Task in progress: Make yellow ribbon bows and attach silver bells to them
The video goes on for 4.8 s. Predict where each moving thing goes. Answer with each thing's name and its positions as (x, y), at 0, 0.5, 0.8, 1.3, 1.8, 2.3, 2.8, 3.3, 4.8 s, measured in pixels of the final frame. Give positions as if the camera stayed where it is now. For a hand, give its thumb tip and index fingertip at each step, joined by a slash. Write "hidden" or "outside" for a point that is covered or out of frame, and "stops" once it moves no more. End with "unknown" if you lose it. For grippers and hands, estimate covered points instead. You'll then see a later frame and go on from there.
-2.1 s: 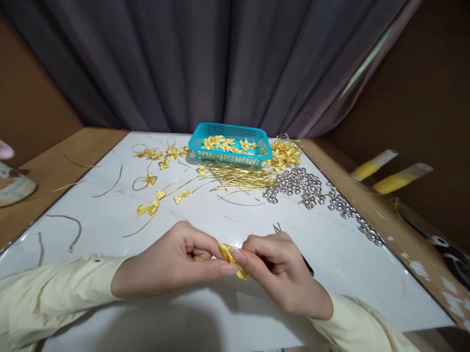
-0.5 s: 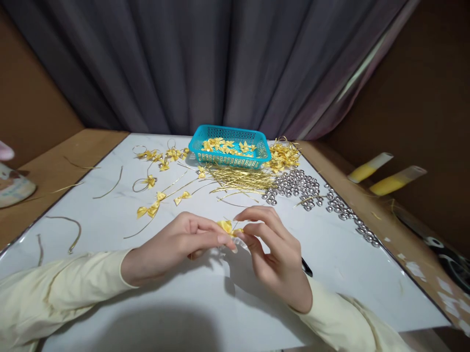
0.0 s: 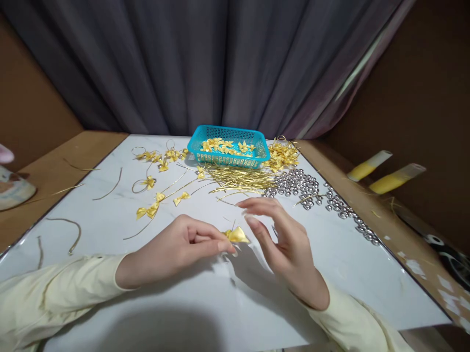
yellow ribbon bow with gold cord and silver bell: (235, 236) (232, 234) (232, 239) (234, 243) (234, 257) (233, 250) (226, 242) (222, 232) (224, 228)
left hand: (230, 245)/(236, 256) (233, 249)/(236, 262) (238, 255)/(238, 268) (237, 256)/(237, 270) (232, 256)/(198, 270) (231, 250)/(226, 274) (230, 246)/(215, 262) (223, 243)/(204, 250) (223, 237)/(215, 237)
right hand: (249, 220)/(244, 220) (238, 222)/(242, 231) (236, 212)/(237, 239) (228, 225)/(237, 240) (232, 239)/(244, 255) (235, 232)/(240, 248) (233, 231)/(237, 240) (236, 235)/(228, 247) (230, 229)/(226, 235)

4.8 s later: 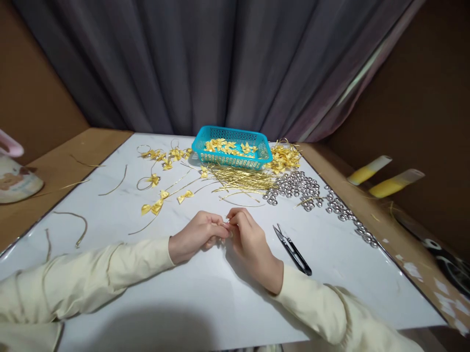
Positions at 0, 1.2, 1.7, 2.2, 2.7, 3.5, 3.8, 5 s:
yellow ribbon bow with gold cord and silver bell: (228, 226) (227, 238) (227, 237) (225, 243) (224, 244) (226, 238) (227, 228) (225, 241)
left hand: (227, 235)/(219, 234) (230, 248)/(215, 247) (228, 247)/(214, 244) (225, 253)/(216, 250) (223, 253)/(219, 251) (226, 248)/(214, 247) (230, 239)/(217, 238) (224, 253)/(212, 247)
right hand: (233, 227)/(230, 232) (228, 228)/(234, 242) (225, 229)/(233, 243) (225, 236)/(234, 250) (221, 241)/(231, 254) (226, 230)/(236, 246) (227, 229)/(231, 239) (226, 230)/(228, 243)

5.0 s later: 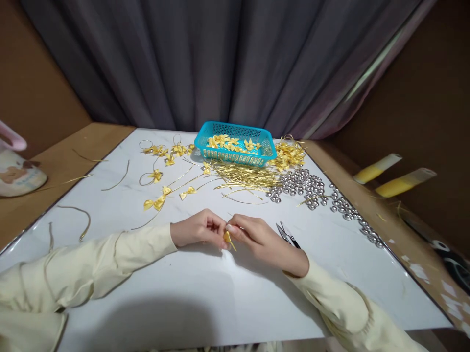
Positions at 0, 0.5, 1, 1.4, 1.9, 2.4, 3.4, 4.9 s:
yellow ribbon bow with gold cord and silver bell: (228, 239) (225, 245) (227, 246) (225, 245) (224, 239) (226, 231) (230, 225) (225, 205)
left hand: (228, 250)/(215, 244) (223, 257)/(225, 252) (224, 258)/(229, 255) (221, 262)/(227, 255) (223, 253)/(220, 252) (227, 243)/(214, 243) (228, 231)/(215, 236) (233, 209)/(231, 225)
right hand: (229, 228)/(231, 240) (238, 237)/(231, 245) (239, 238)/(230, 247) (241, 242)/(230, 251) (238, 240)/(227, 246) (242, 216)/(237, 221) (241, 230)/(231, 237) (239, 214)/(238, 221)

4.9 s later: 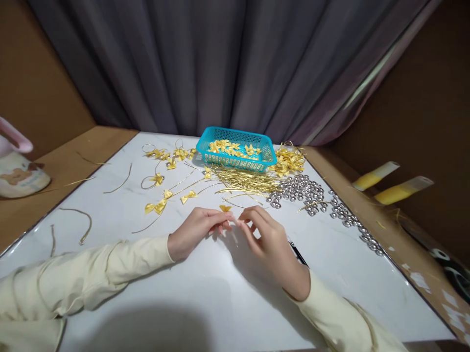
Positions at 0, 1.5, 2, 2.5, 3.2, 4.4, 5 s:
yellow ribbon bow with gold cord and silver bell: (225, 210) (230, 231) (229, 220) (232, 214) (225, 214) (235, 216) (238, 197)
left hand: (233, 214)/(231, 230) (231, 223)/(220, 237) (227, 213)/(217, 229) (231, 209)/(225, 222) (230, 200)/(225, 208) (234, 212)/(229, 230) (229, 200)/(240, 210)
right hand: (239, 219)/(238, 226) (254, 234)/(243, 242) (262, 229)/(258, 235) (250, 210)/(249, 217) (225, 237)/(226, 223) (232, 227)/(220, 247) (269, 209)/(264, 208)

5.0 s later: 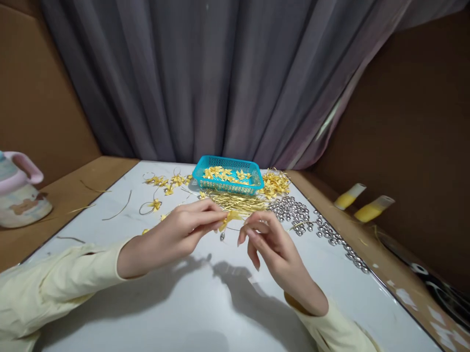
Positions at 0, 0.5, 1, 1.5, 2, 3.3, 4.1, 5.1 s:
yellow ribbon bow with gold cord and silver bell: (227, 219) (245, 221) (247, 224) (244, 223) (238, 224) (237, 219) (241, 228) (241, 229)
left hand: (219, 222)/(229, 229) (243, 222)/(251, 229) (243, 225)/(250, 237) (241, 224)/(245, 236) (236, 223)/(245, 221) (237, 219)/(245, 222) (242, 228)/(251, 224) (242, 229)/(245, 222)
right hand: (251, 228)/(248, 228) (247, 237)/(239, 234) (250, 233)/(241, 239) (250, 235)/(240, 233) (266, 232)/(253, 236) (268, 222)/(263, 218) (245, 240)/(242, 239) (247, 235)/(244, 239)

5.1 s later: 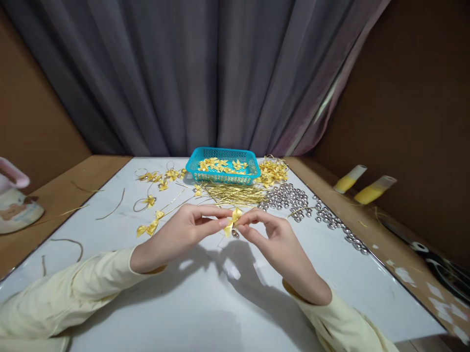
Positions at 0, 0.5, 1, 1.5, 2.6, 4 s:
yellow ribbon bow with gold cord and silver bell: (233, 220) (232, 216) (230, 209) (230, 214) stops
left hand: (233, 221)/(237, 213) (230, 215)/(234, 207) (230, 210)/(233, 202) (228, 213)/(234, 206) (226, 215)/(232, 208) (218, 221)/(238, 211)
right hand: (240, 226)/(237, 230) (246, 229)/(242, 229) (246, 224)/(241, 228) (236, 227)/(232, 221) (262, 237)/(261, 238) (261, 230)/(259, 238)

